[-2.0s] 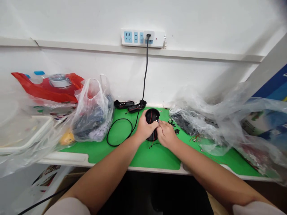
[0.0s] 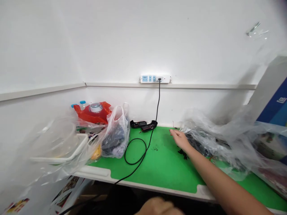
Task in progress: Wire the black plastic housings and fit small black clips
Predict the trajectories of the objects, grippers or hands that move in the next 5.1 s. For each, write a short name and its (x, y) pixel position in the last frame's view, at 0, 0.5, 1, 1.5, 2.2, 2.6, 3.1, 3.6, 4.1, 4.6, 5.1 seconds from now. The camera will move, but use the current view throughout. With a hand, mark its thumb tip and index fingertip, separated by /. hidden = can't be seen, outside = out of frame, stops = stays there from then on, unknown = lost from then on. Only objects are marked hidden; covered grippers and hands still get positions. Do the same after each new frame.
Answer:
black plastic housing with wires: (149, 127) (150, 128) (169, 135) (172, 130) (163, 124) (162, 126) (163, 130) (167, 135) (167, 136) stops
right hand: (171, 131)/(168, 131) (155, 121)/(156, 127) (174, 124)/(176, 131) (180, 125)/(175, 121) (166, 141)/(166, 142) (171, 140)/(171, 142) (180, 135)/(181, 140) (182, 146)/(180, 148) (178, 139)/(175, 134) (177, 135)/(176, 133) (175, 136)/(175, 135)

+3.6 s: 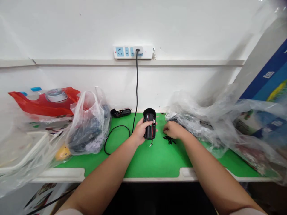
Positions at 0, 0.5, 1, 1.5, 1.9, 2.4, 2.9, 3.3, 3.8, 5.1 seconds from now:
left hand: (154, 122)/(152, 119) (154, 122)/(152, 119) (153, 120)/(151, 118) (154, 123)/(151, 121) (155, 124)/(151, 119) (153, 123)/(149, 118) (153, 126)/(150, 120) (155, 127)/(154, 122) (161, 132)/(159, 121) unknown
right hand: (166, 132)/(165, 134) (161, 127)/(158, 121) (160, 123)/(159, 120) (158, 124)/(158, 123) (157, 125)/(156, 124) (154, 125)/(154, 132) (154, 130)/(150, 132) (158, 121)/(155, 114) (158, 121)/(156, 114) (122, 119)/(116, 113)

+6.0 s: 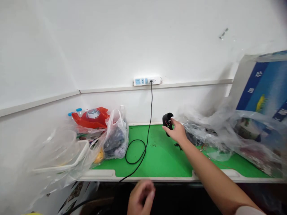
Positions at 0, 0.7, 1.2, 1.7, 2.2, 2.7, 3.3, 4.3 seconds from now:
black plastic housing with wires: (168, 123) (160, 126) (156, 126) (157, 127) (161, 131) (161, 133) stops
small black clip: hidden hidden hidden hidden hidden (172, 137) (167, 132) (164, 132)
left hand: (151, 191)/(152, 186) (159, 127)/(158, 125) (155, 125)/(154, 123) (157, 126)/(156, 126) (163, 130)/(160, 126) (164, 130)/(160, 127) (164, 131)/(160, 128) (163, 131)/(159, 126)
right hand: (164, 126)/(169, 119) (168, 129)/(169, 122) (164, 137)/(164, 136) (163, 138)/(167, 141) (178, 143)/(178, 143) (174, 140)/(174, 141) (169, 132)/(167, 130) (165, 132)/(167, 139)

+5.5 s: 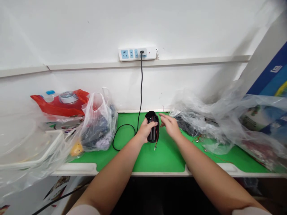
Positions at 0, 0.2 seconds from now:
left hand: (157, 123)/(154, 119) (161, 126)/(159, 121)

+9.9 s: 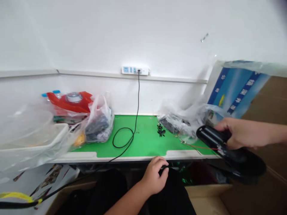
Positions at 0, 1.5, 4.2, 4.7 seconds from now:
bunch of black plastic housings: (229, 152) (142, 117) stops
right hand: (229, 146)/(219, 144) (216, 186)/(219, 187) unknown

